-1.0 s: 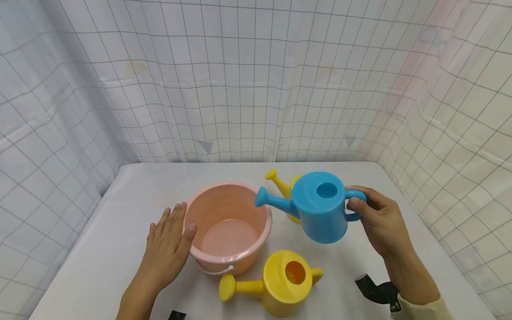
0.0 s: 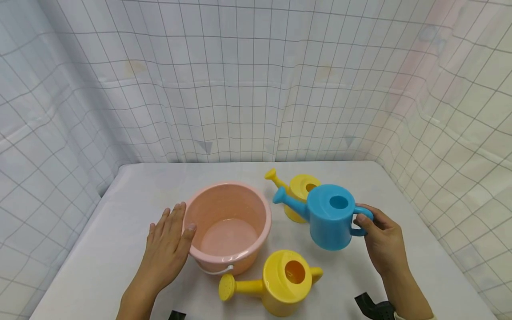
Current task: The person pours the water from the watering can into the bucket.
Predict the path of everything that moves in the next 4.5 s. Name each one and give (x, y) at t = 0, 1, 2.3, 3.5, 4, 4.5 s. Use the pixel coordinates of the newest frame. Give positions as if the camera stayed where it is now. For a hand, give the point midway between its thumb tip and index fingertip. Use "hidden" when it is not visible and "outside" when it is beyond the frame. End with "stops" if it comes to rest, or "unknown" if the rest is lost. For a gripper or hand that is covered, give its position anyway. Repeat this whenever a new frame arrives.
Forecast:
blue watering can: (330, 217) (318, 227) (304, 229) stops
right hand: (348, 210) (332, 223) (317, 229) (319, 226) (326, 217) (329, 206)

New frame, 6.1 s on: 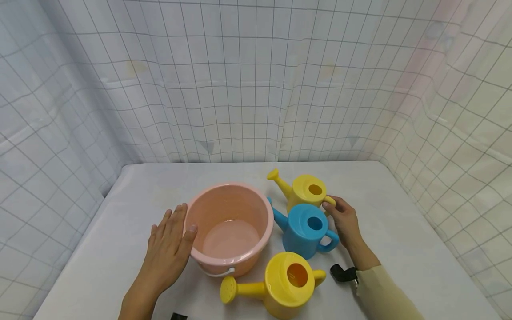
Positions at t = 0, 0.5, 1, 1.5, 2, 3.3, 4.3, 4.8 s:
yellow watering can: (307, 194) (307, 194) (308, 194) (312, 194) (315, 196) (326, 188) (331, 179) (328, 181)
right hand: (315, 199) (315, 199) (316, 199) (321, 198) (325, 197) (338, 184) (345, 173) (345, 174)

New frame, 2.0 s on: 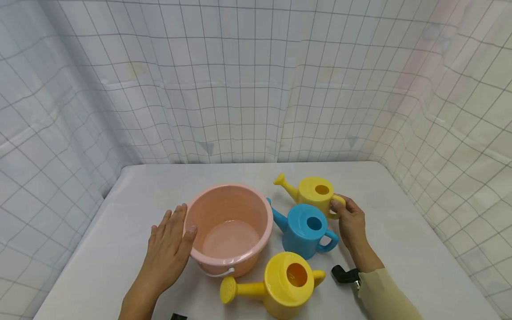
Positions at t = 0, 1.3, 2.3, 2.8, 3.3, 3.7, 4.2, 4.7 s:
yellow watering can: (314, 196) (325, 188) (330, 179) (327, 181) (319, 187) (313, 193) (307, 197) (305, 197)
right hand: (324, 197) (337, 184) (344, 173) (344, 174) (339, 180) (333, 183) (326, 186) (322, 184)

